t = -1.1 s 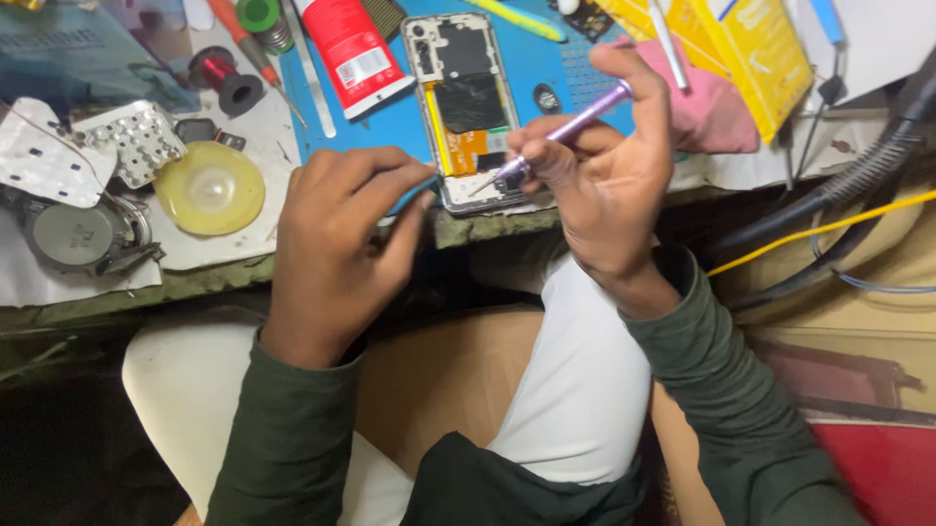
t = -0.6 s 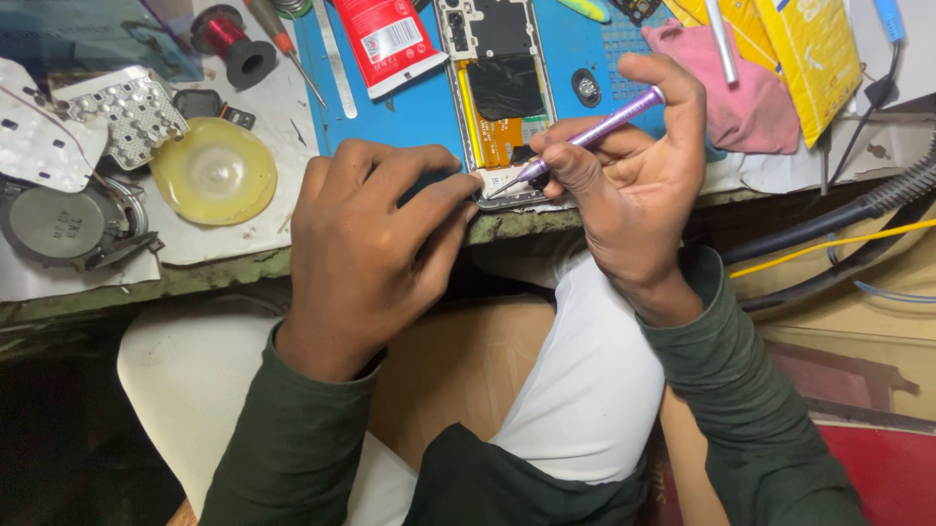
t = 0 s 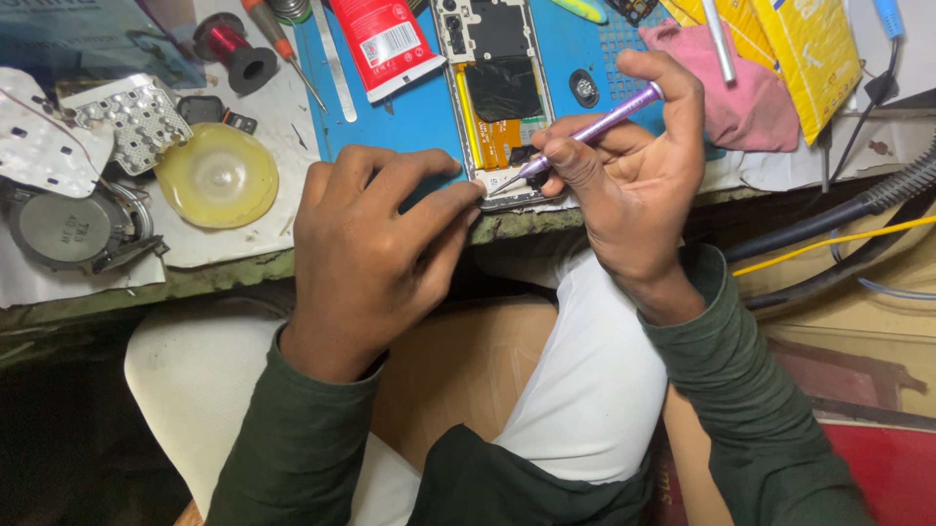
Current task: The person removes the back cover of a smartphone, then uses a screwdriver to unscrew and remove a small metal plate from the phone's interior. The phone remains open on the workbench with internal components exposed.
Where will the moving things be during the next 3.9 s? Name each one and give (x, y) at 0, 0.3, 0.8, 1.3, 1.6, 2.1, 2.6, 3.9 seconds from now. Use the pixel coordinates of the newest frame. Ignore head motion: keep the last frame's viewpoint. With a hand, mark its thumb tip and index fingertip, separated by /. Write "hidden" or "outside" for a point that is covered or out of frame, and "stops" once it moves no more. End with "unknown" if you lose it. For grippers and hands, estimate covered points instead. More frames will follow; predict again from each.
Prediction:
purple precision screwdriver: (581, 137) (580, 136) (580, 140) (580, 138) (577, 153) (519, 137) (513, 145) (507, 169)
right hand: (552, 144)/(625, 74) (552, 142)/(625, 72) (552, 147)/(627, 75) (550, 146)/(626, 72) (537, 170)/(623, 75) (487, 176)/(509, 70) (490, 177)/(514, 83) (492, 181)/(545, 100)

